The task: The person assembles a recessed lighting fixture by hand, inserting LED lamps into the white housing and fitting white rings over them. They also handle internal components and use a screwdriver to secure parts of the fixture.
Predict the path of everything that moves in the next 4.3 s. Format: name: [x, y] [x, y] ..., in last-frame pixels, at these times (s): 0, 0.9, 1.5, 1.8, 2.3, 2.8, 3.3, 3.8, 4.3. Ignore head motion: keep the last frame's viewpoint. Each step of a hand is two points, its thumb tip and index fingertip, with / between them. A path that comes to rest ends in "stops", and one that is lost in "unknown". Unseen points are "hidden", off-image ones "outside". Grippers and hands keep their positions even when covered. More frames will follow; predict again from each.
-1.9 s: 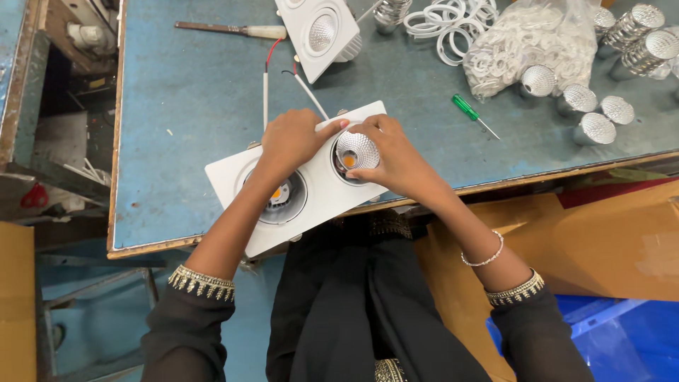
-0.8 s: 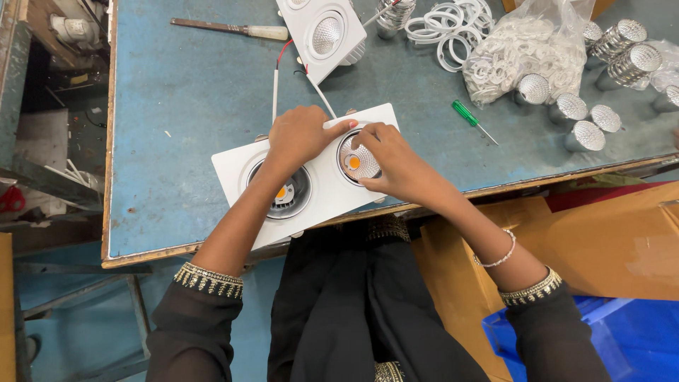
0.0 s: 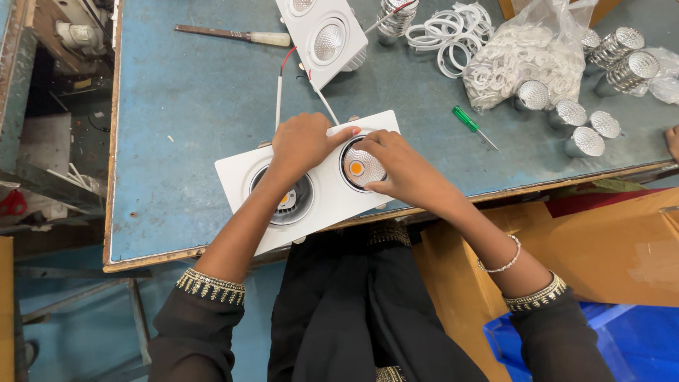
white twin downlight housing: [313, 180] [314, 176] [315, 177] [315, 178] [312, 177] [313, 173] [297, 189] [313, 157] [324, 164]
silver reflector cup: [364, 164] [360, 155] [362, 156] [361, 157] [359, 156] [359, 155] [340, 209] [315, 196] [314, 200]
white plastic ring: hidden hidden [448, 71] [428, 132] [435, 129] [446, 132] [446, 132] [446, 132] [433, 129]
left hand: [359, 132]/[323, 141] [351, 124]/[318, 145] [353, 124]/[319, 144] [353, 126]/[320, 144] [352, 127]/[320, 137] [332, 181]/[323, 177] [276, 211]/[288, 192] [281, 142]/[295, 151] [309, 137]/[316, 153]
right hand: [369, 190]/[357, 148] [422, 72]/[436, 56] [452, 68]/[462, 56] [442, 139]/[445, 128] [450, 155]/[411, 119] [378, 120]/[369, 119] [387, 199]/[376, 195] [453, 159]/[440, 112] [437, 153]/[425, 119]

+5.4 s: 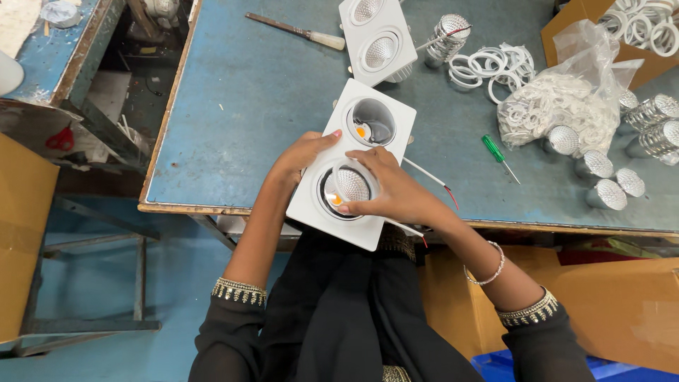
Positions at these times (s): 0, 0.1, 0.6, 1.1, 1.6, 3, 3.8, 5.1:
white twin downlight housing: [355, 158] [355, 158] [354, 157] [355, 158] [353, 157] [352, 158] [367, 167] [372, 159]
white plastic ring: [355, 183] [353, 184] [344, 189] [342, 190] [342, 190] [339, 190] [353, 196] [356, 183]
left hand: [339, 132]/[347, 145] [338, 132]/[348, 144] [337, 132]/[347, 144] [338, 133]/[347, 144] [335, 133]/[344, 145] [289, 183]/[325, 169] [302, 168]/[347, 165] [333, 138]/[346, 169]
right hand: [344, 214]/[349, 158] [340, 212]/[350, 159] [328, 211]/[353, 160] [324, 214]/[351, 161] [339, 221]/[345, 164] [329, 224]/[343, 164] [339, 222]/[362, 169] [336, 213]/[356, 134]

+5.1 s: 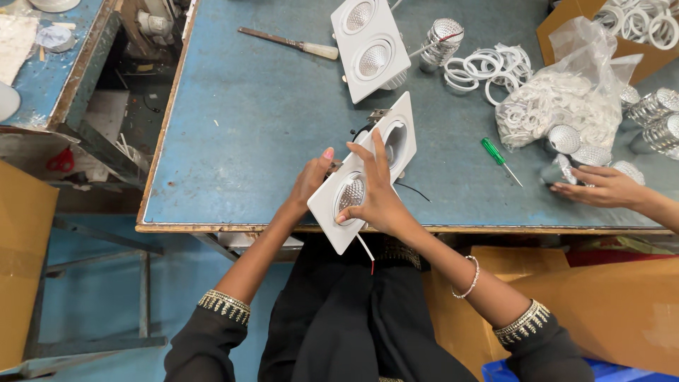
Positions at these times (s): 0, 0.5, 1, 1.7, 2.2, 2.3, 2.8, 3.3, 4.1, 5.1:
white twin downlight housing: [368, 170] [363, 167] [360, 172] [375, 173] [351, 193] [353, 193] [352, 190] [350, 176] stops
silver reflector cup: [352, 196] [347, 194] [345, 198] [358, 199] [313, 204] [318, 202] [313, 200] [317, 187] stops
white plastic ring: [352, 196] [348, 195] [345, 198] [358, 199] [313, 204] [318, 202] [313, 200] [317, 187] stops
silver reflector cup: hidden [558, 170] [558, 170] [558, 170] [558, 170] [558, 170] [558, 170] [560, 168] [410, 166] [405, 167]
left hand: [328, 151]/[343, 179] [321, 148]/[348, 171] [314, 144]/[329, 180] [316, 194]/[309, 168] [308, 166]/[282, 131] [351, 151]/[333, 117] [411, 160]/[386, 160] [408, 148]/[383, 144] [411, 133]/[388, 127] [410, 134]/[394, 136]
right hand: [335, 226]/[350, 146] [339, 218]/[344, 147] [364, 189]/[346, 153] [405, 134]/[422, 99] [418, 172]/[424, 172] [425, 169]/[428, 171] [534, 174]/[562, 159] [539, 171]/[563, 156] [382, 183]/[411, 143] [396, 187]/[395, 169]

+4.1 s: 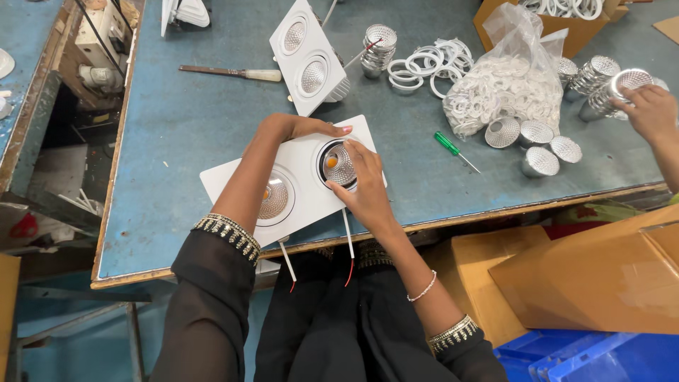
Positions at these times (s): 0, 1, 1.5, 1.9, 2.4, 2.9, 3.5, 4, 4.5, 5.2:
white plastic ring: hidden hidden hidden hidden hidden [415, 147] [428, 128] [355, 170] [372, 169] [411, 183]
left hand: [350, 134]/[334, 131] [348, 135]/[341, 139] [350, 132]/[342, 143] [348, 130]/[342, 139] [347, 130]/[337, 142] [351, 134]/[337, 146] [350, 135]/[340, 142] [352, 135]/[347, 147] [353, 137]/[345, 149] [339, 121]/[331, 137]
right hand: [328, 186]/[347, 143] [342, 188]/[337, 171] [338, 188]/[335, 150] [342, 181]/[340, 152] [408, 101]/[408, 89] [433, 156]/[424, 152] [418, 157]/[434, 114] [328, 180]/[371, 151] [346, 173]/[389, 152] [331, 179]/[339, 145]

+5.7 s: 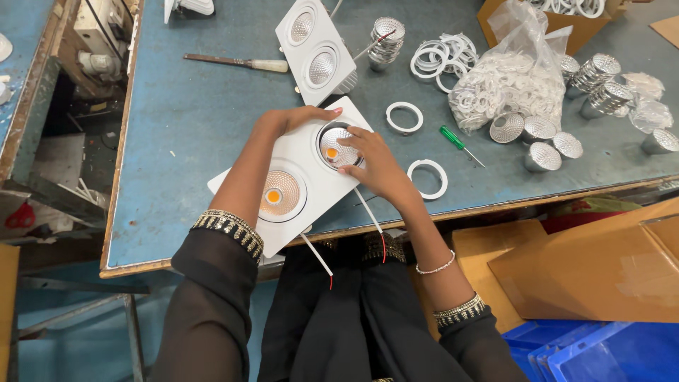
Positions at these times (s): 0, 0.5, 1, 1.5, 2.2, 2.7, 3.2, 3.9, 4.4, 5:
white plastic ring: [426, 179] [426, 179] [426, 179] [426, 179] [426, 179] [426, 179] [425, 162] [344, 138] [347, 135] [416, 172]
right hand: [342, 172]/[340, 141] [337, 169]/[344, 135] [341, 168]/[341, 140] [344, 161]/[340, 135] [337, 167]/[333, 138] [363, 155]/[364, 132] [407, 170]/[436, 136] [326, 156]/[359, 114] [329, 153]/[362, 112] [398, 169]/[430, 149]

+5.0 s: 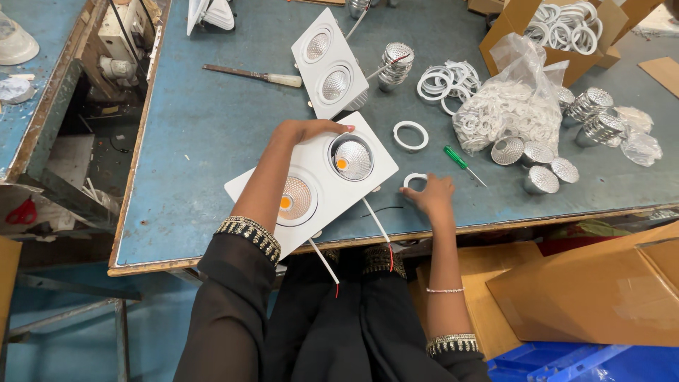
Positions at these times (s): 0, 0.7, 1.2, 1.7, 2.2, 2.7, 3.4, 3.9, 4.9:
white plastic ring: [418, 188] [423, 192] [423, 192] [423, 192] [423, 192] [423, 192] [420, 190] [400, 144] [349, 154]
right hand: [401, 185]/[431, 168] [348, 180]/[346, 145] [345, 180]/[346, 148] [393, 174]/[410, 153] [373, 177]/[374, 156] [348, 180]/[341, 148] [399, 194]/[422, 165] [379, 163]/[409, 130] [331, 175]/[364, 137]

